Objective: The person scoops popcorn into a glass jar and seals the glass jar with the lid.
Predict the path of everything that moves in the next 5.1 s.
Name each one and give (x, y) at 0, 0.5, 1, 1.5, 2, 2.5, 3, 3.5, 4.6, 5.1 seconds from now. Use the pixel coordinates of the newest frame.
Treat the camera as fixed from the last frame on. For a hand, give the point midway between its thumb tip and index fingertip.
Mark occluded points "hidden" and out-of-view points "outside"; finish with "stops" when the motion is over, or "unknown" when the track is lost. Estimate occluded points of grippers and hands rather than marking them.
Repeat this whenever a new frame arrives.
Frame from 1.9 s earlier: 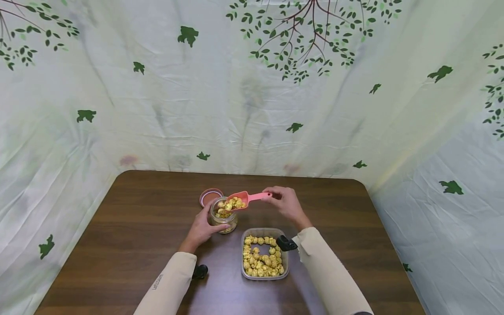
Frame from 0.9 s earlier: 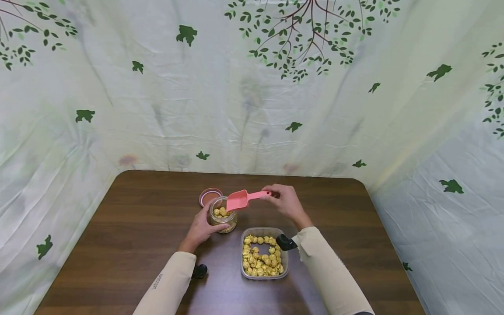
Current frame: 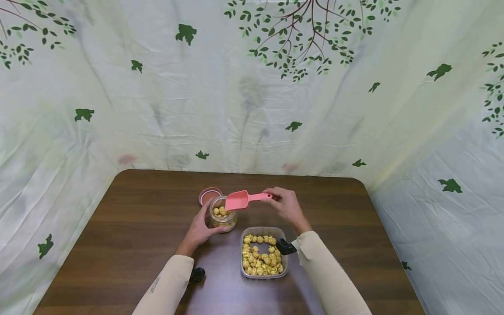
pink plastic scoop: (244, 199) (251, 201) (263, 209) (274, 217) (283, 226) (286, 235) (284, 240) (284, 244) (287, 251) (285, 252)
left hand: (213, 213) (208, 221) (206, 236) (213, 252) (223, 256) (231, 257) (238, 256) (239, 254) unknown
right hand: (255, 197) (263, 200) (277, 210) (288, 218) (297, 227) (300, 234) (297, 239) (296, 240) (295, 247) (291, 249)

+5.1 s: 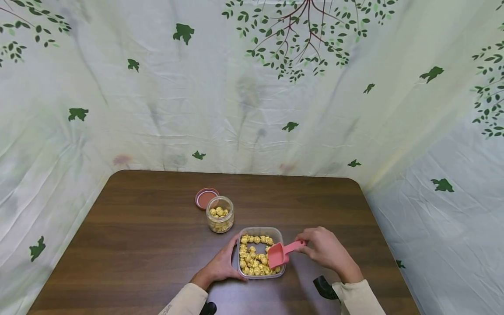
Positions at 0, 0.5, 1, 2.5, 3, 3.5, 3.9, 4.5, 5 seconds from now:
pink plastic scoop: (282, 252) (278, 255) (276, 256) (273, 257) (270, 257) (267, 256) (267, 257) (270, 255) (274, 254)
right hand: (288, 248) (282, 250) (281, 251) (281, 257) (278, 256) (275, 256) (275, 256) (280, 256) (283, 256)

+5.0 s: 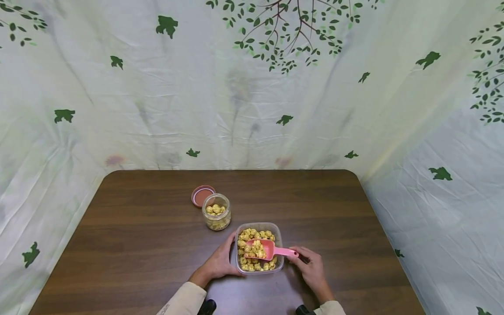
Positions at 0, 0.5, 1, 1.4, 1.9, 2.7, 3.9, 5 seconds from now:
pink plastic scoop: (271, 250) (271, 249) (271, 247) (271, 244) (272, 239) (271, 229) (259, 208) (240, 196)
left hand: (236, 251) (236, 251) (236, 251) (236, 252) (232, 253) (214, 254) (199, 221) (208, 209)
right hand: (281, 252) (281, 252) (282, 250) (283, 247) (284, 241) (283, 231) (272, 209) (253, 195)

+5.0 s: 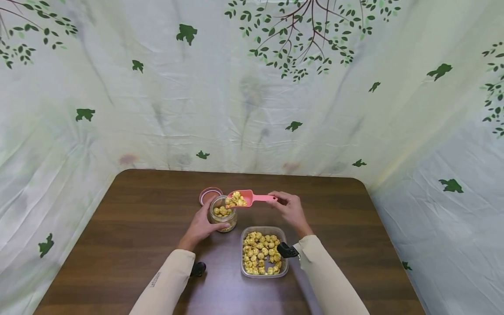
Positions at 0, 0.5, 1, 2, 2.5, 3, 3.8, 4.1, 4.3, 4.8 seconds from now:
pink plastic scoop: (248, 199) (247, 199) (245, 200) (243, 198) (243, 199) (245, 199) (257, 204) (263, 208) (267, 211) (276, 221)
left hand: (216, 210) (217, 210) (217, 209) (217, 211) (217, 210) (212, 214) (207, 227) (206, 235) (206, 241) (214, 252)
right hand: (261, 198) (258, 199) (255, 198) (251, 195) (253, 196) (256, 198) (270, 205) (277, 209) (280, 212) (289, 223)

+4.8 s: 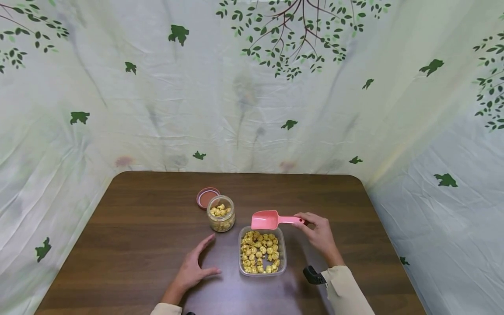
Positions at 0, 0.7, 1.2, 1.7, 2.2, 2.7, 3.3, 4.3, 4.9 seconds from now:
pink plastic scoop: (272, 220) (280, 230) (280, 233) (279, 237) (279, 237) (279, 236) (279, 238) (273, 241) (270, 243)
left hand: (211, 252) (223, 256) (232, 256) (235, 252) (237, 252) stops
right hand: (285, 221) (292, 230) (291, 234) (290, 236) (287, 236) (286, 237) (284, 237) (281, 240) (277, 243)

